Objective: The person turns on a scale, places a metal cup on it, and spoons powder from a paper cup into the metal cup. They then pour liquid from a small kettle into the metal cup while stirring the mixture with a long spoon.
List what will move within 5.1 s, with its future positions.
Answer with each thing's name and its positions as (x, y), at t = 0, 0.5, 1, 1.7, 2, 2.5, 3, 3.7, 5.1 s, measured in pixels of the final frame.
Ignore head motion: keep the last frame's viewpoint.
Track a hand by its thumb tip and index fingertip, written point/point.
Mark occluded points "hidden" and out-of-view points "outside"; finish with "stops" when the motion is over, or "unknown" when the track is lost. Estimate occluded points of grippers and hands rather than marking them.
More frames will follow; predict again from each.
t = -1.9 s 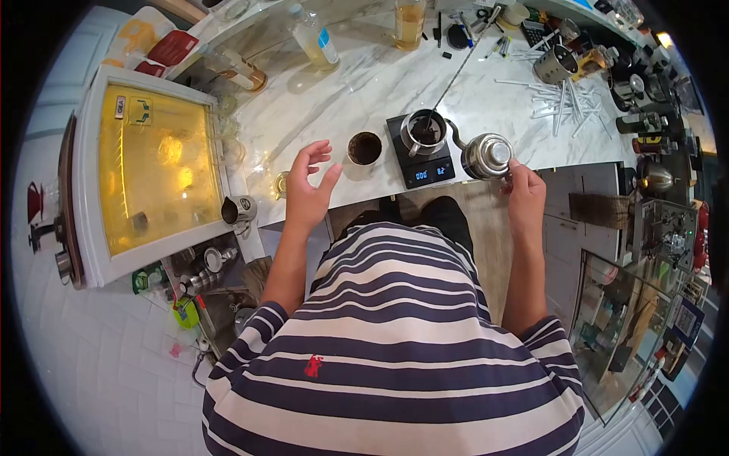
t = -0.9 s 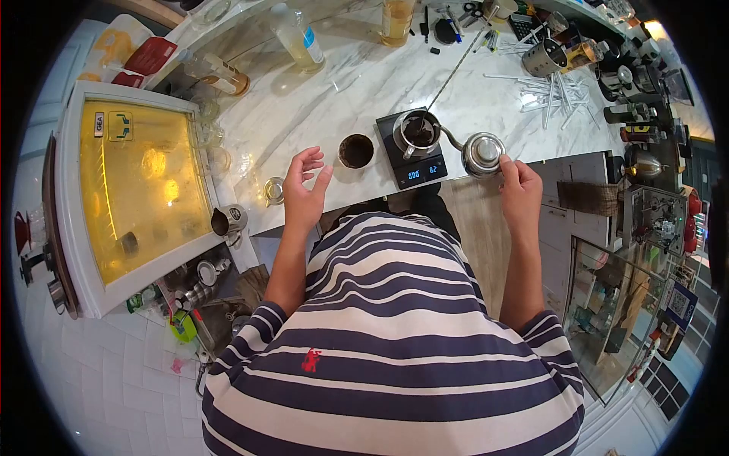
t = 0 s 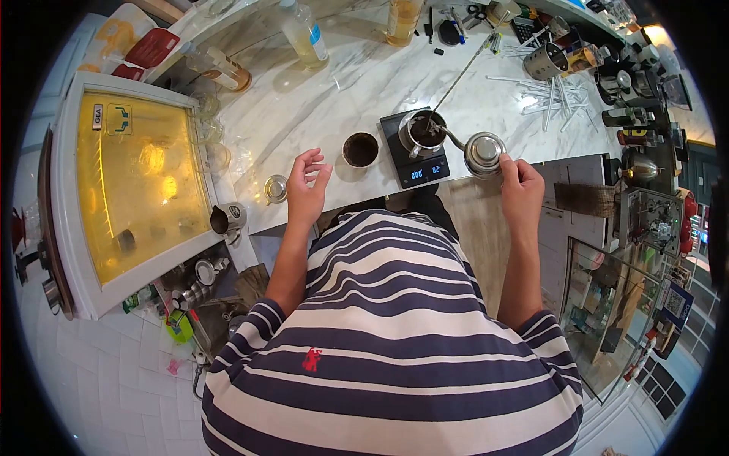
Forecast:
small steel gooseneck kettle: (484, 153) (483, 153) (482, 152) (486, 149) (484, 145) (483, 139) (477, 134) stops
right hand: (504, 157)/(504, 180) (502, 155)/(502, 178) (500, 154)/(501, 176) (502, 150)/(507, 171) (499, 146)/(506, 164) (492, 138)/(507, 157) (484, 132)/(501, 144) (481, 131)/(497, 139) (480, 130)/(498, 136)

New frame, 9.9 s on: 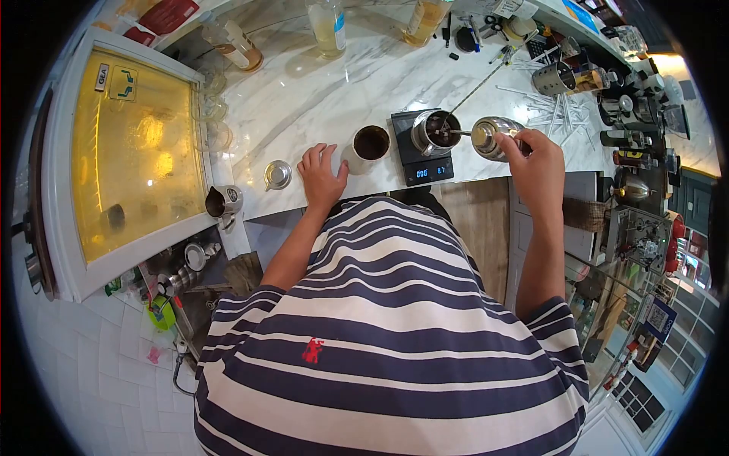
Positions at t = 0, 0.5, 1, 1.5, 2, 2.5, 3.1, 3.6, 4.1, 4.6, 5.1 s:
small steel gooseneck kettle: (497, 138) (502, 138) (501, 146) (501, 141) (512, 151) (506, 146) (513, 138) (510, 138) (506, 141) stops
long twisted metal bar spoon: (484, 80) (484, 80) (484, 80) (484, 80) (484, 80) (484, 80) (487, 65) (454, 60) (420, 56) (396, 67) (360, 83)
left hand: (346, 163)/(335, 146) (345, 163)/(334, 146) (345, 163)/(335, 146) (344, 163)/(334, 146) (372, 101)/(362, 81) (457, 93)/(453, 88) (469, 101)/(467, 101) (461, 90)/(459, 88) (445, 92)/(441, 90) (427, 95)/(422, 95) (393, 92)/(392, 93)
right hand: (500, 136)/(513, 143) (506, 136)/(519, 141) (506, 145)/(518, 149) (511, 137)/(519, 153) (532, 148)/(528, 163) (525, 145)/(522, 159) (532, 135)/(529, 150) (528, 136)/(526, 151) (523, 140)/(521, 154) stops

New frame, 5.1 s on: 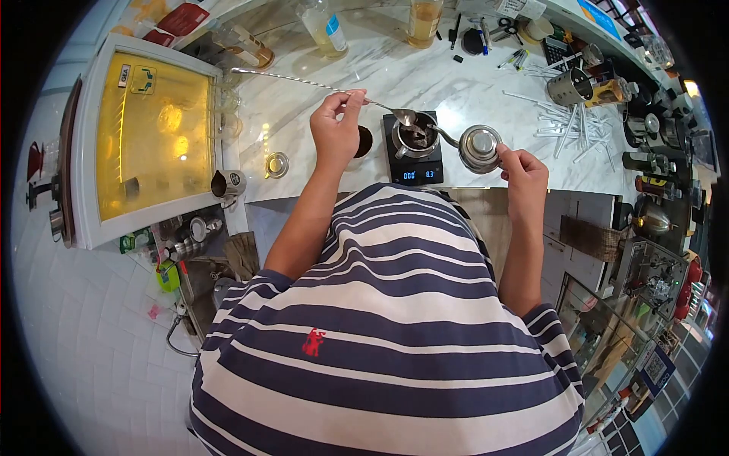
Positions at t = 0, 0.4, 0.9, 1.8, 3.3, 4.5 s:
small steel gooseneck kettle: (481, 148) (478, 149) (477, 148) (313, 179) (310, 183) (484, 148)
long twisted metal bar spoon: (325, 87) (310, 110) (279, 150) (194, 227) stops
left hand: (359, 94)/(362, 95) (334, 106)/(341, 107) (299, 138)/(303, 137) (198, 211)/(203, 207) (221, 214)/(217, 212) (311, 160)/(300, 154)
right hand: (500, 146)/(500, 163) (498, 147)/(497, 164) (503, 142)/(504, 161) (332, 167)/(338, 182) (330, 174)/(333, 190) (503, 147)/(506, 165)

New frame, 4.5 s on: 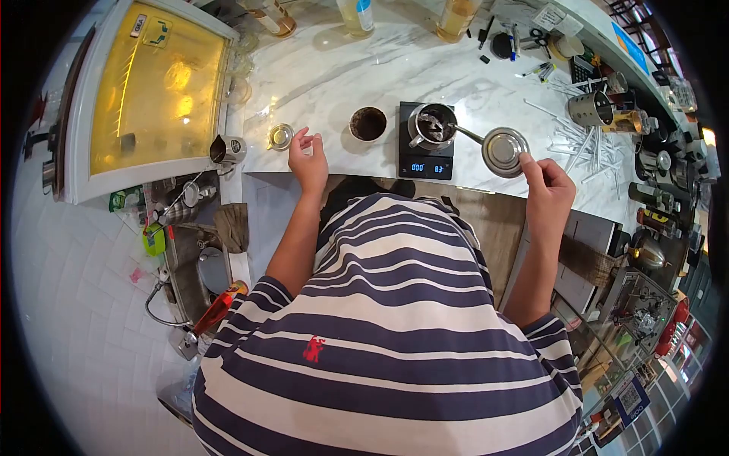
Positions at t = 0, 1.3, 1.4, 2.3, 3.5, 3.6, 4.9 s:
small steel gooseneck kettle: (505, 152) (499, 137) (500, 138) (492, 132) (501, 138) (504, 140) (506, 131)
left hand: (319, 136)/(307, 129) (334, 135)/(320, 125) (334, 134)/(320, 125) unknown
right hand: (525, 154)/(524, 173) (510, 135)/(520, 153) (509, 135)/(520, 149) (499, 128)/(513, 142) (509, 135)/(523, 146) (513, 138)/(525, 150) (517, 128)/(528, 142)

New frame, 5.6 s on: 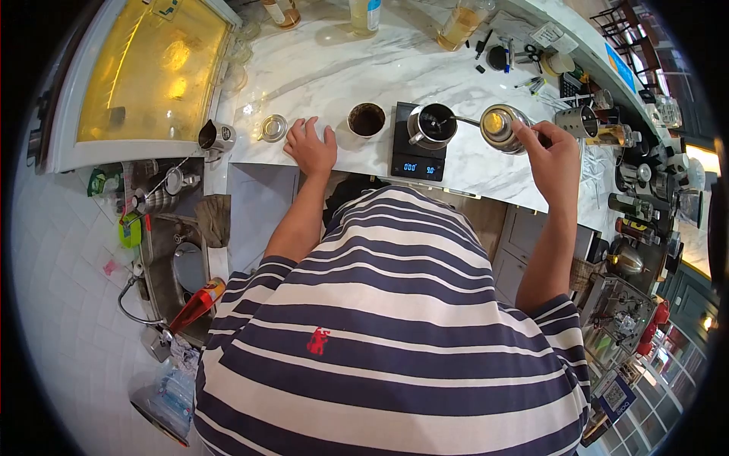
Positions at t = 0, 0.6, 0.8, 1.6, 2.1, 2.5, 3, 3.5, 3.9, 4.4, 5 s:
small steel gooseneck kettle: (505, 127) (501, 124) (496, 125) (493, 120) (500, 121) (491, 117) (491, 117) (491, 122) (498, 118) (489, 119) (495, 114)
right hand: (515, 124)/(525, 138) (511, 119)/(521, 133) (505, 121)/(516, 133) (500, 116)/(513, 127) (504, 118)/(519, 125) (496, 114)/(511, 120) (496, 114)/(512, 121) (498, 118)/(513, 127) (502, 114)/(518, 122) (494, 117)/(511, 125) (498, 111)/(515, 119)

